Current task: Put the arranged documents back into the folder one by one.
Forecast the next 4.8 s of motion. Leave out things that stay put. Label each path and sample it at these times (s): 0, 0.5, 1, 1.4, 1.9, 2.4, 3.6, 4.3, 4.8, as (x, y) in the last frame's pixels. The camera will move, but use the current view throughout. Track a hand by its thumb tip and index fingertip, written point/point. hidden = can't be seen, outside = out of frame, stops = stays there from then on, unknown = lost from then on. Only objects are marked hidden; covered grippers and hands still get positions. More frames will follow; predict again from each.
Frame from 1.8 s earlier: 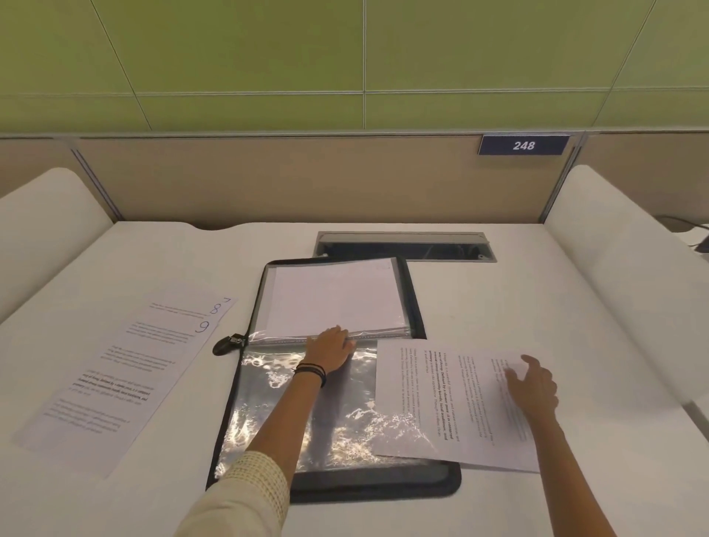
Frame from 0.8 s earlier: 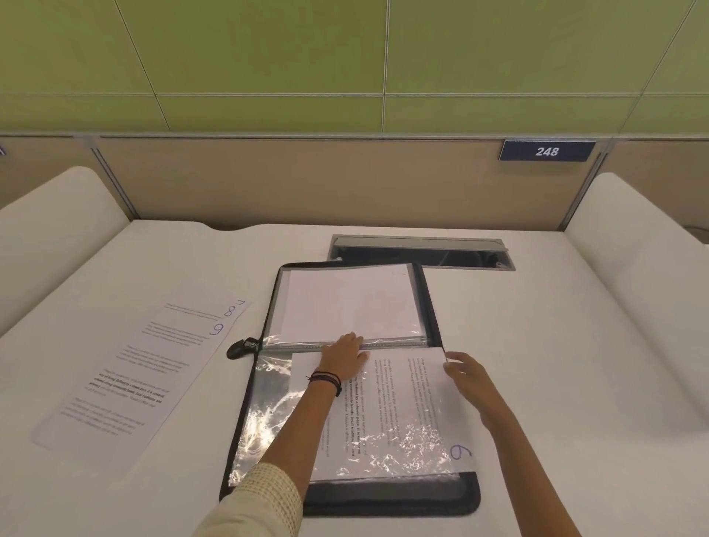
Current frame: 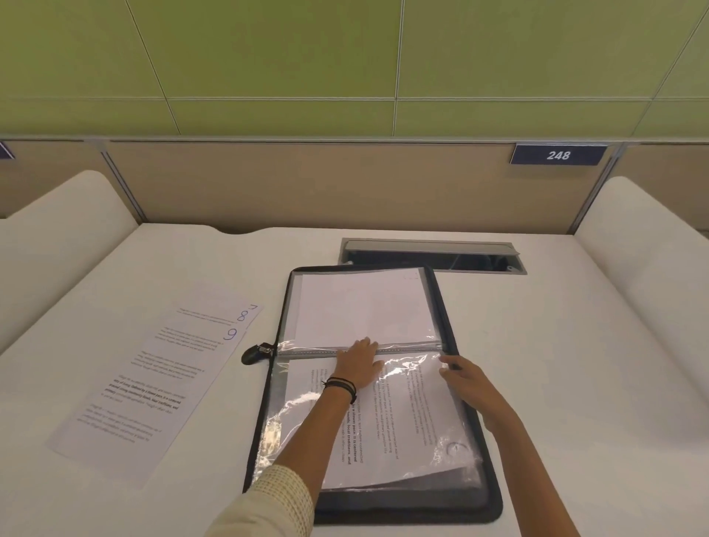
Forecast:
printed sheet numbered 6: (374, 421) (376, 418) (380, 420) (375, 422) (383, 423) (385, 424) (374, 324) (365, 307) (365, 307)
left hand: (381, 359)/(374, 344) (378, 362)/(374, 341) (319, 365)/(326, 350) (242, 374)/(249, 356) (246, 400)/(249, 371) (280, 459)/(292, 393) (280, 333)/(282, 330) (331, 362)/(336, 342) (333, 373)/(335, 348)
right hand: (441, 368)/(436, 358) (433, 370)/(427, 364) (449, 382)/(447, 371) (416, 370)/(412, 355) (351, 378)/(346, 367) (360, 381)/(352, 362) (469, 381)/(457, 371) (405, 369)/(414, 364) (373, 366)/(375, 346)

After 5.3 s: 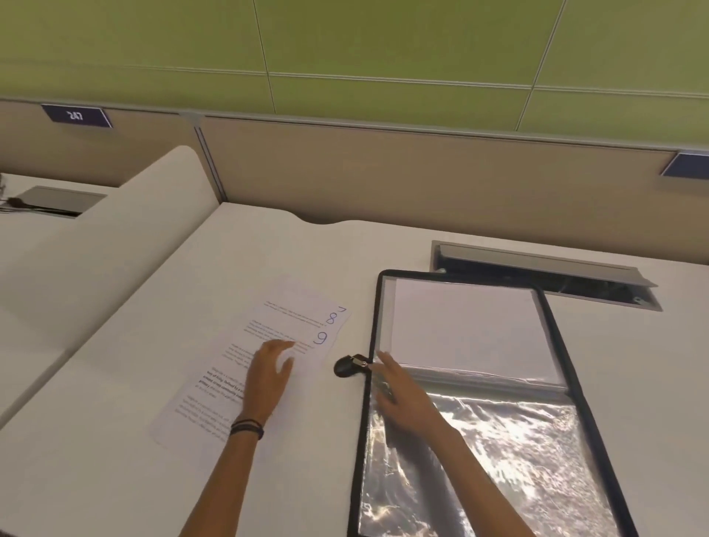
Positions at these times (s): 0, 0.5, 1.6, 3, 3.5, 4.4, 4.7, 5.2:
printed sheet numbered 7: (267, 354) (264, 357) (265, 351) (270, 355) (264, 350) (231, 289) (232, 270) (309, 263)
left hand: (287, 360)/(290, 347) (238, 350)/(218, 339) (227, 327)/(222, 336) (229, 335)/(221, 325) (227, 326)/(220, 323) (193, 269)/(190, 273) (190, 253)/(184, 256) (262, 243)/(259, 244)
right hand: (373, 389)/(365, 359) (310, 395)/(303, 362) (312, 397)/(306, 371) (315, 395)/(309, 370) (315, 395)/(309, 370) (318, 398)/(308, 366) (326, 384)/(320, 347) (387, 400)/(386, 366)

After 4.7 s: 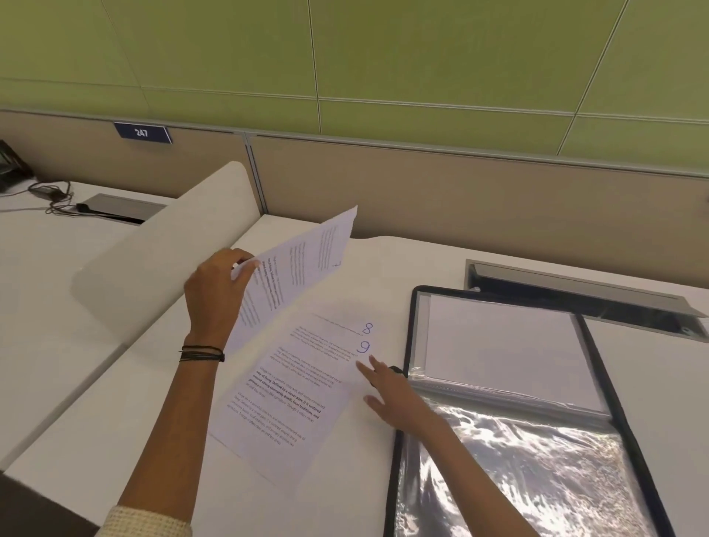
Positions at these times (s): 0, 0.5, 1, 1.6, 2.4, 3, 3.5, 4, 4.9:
printed sheet numbered 7: (286, 277) (363, 276) (512, 338) (609, 441) outside outside outside outside outside
left hand: (254, 259)/(247, 261) (323, 253)/(319, 254) (448, 305)/(447, 309) (531, 376)/(531, 379) (656, 526)/(609, 460) (643, 515)/(607, 473) (630, 497)/(607, 464) (637, 501)/(612, 463) outside
right hand: (365, 393)/(360, 356) (428, 413)/(427, 379) (539, 427)/(543, 403) (664, 514)/(656, 526) outside outside outside outside outside

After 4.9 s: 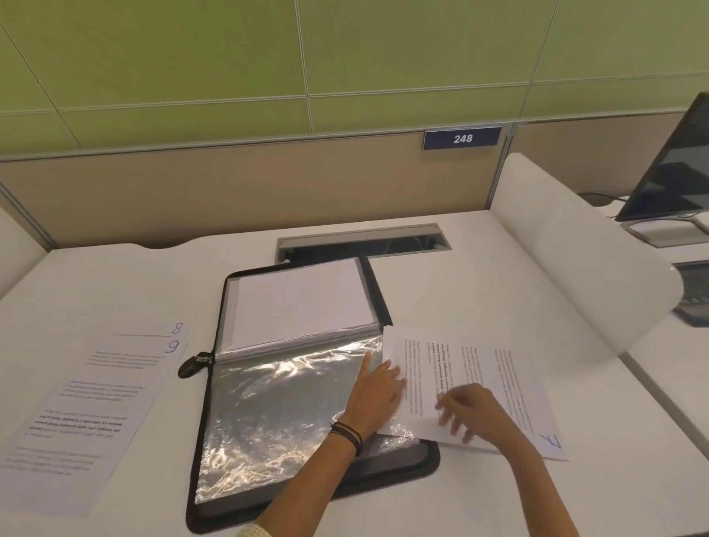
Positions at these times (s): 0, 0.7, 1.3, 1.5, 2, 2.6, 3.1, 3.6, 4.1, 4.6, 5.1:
printed sheet numbered 7: (465, 390) (464, 391) (463, 397) (463, 396) (464, 392) (462, 390) (461, 390) (463, 380) (459, 384) stops
left hand: (399, 414)/(403, 403) (393, 357)/(374, 332) (387, 385)/(386, 362) (383, 403)/(378, 367) (387, 350)/(376, 325) (385, 356)/(379, 328) (385, 357)/(376, 326) (385, 348)/(375, 320) (386, 356)/(380, 331) (378, 360)/(377, 339) (309, 359)/(307, 341)
right hand: (442, 399)/(441, 415) (397, 373)/(389, 351) (385, 365)/(392, 327) (386, 359)/(390, 326) (387, 354)/(384, 330) (385, 346)/(381, 342) (388, 329)/(384, 331) (379, 338)/(373, 338) (375, 337)/(375, 333) (453, 341)/(447, 332) (496, 359)/(511, 347)

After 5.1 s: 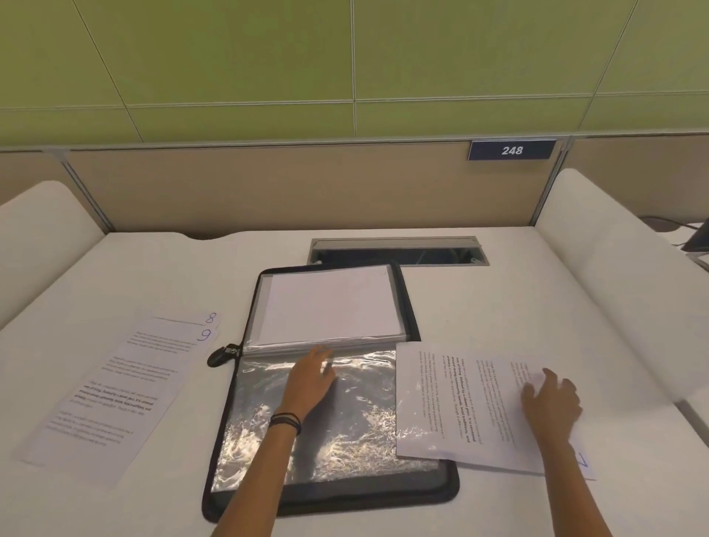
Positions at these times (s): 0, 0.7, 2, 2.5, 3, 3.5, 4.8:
printed sheet numbered 7: (483, 407) (465, 401) (390, 403) (389, 403) (350, 407) (332, 400) (336, 336)
left hand: (332, 365)/(332, 347) (250, 379)/(239, 368) (234, 386)/(229, 375) (222, 390)/(226, 381) (231, 398)/(230, 383) (229, 402)/(231, 381) (212, 335)/(248, 339)
right hand: (530, 390)/(548, 378) (512, 380)/(524, 370) (442, 365)/(451, 348) (454, 371)/(455, 371) (419, 378)/(422, 377) (397, 355)/(399, 372) (413, 311)/(405, 313)

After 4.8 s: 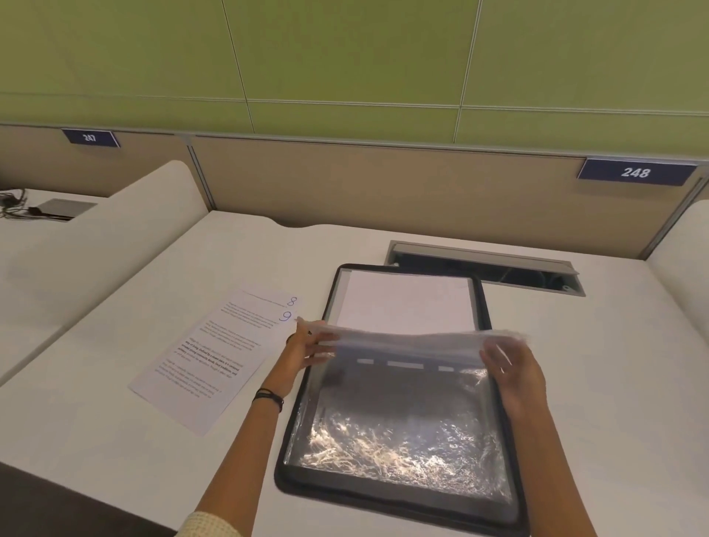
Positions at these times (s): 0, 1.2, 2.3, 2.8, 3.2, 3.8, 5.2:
printed sheet numbered 7: (410, 341) (422, 316) stops
printed sheet numbered 8: (223, 349) (223, 349) (224, 348) (221, 348) (219, 346) (189, 296) (299, 333)
left hand: (303, 319)/(331, 329) (203, 351)/(190, 331) (200, 333)/(188, 336) (191, 317)/(187, 328) (179, 327)/(185, 334) (155, 283)/(161, 287) (268, 286)/(270, 289)
right hand: (507, 333)/(496, 333) (337, 352)/(332, 340) (264, 380)/(266, 370) (264, 383)/(265, 369) (264, 384)/(265, 370) (264, 380)/(263, 372) (377, 325)/(375, 320)

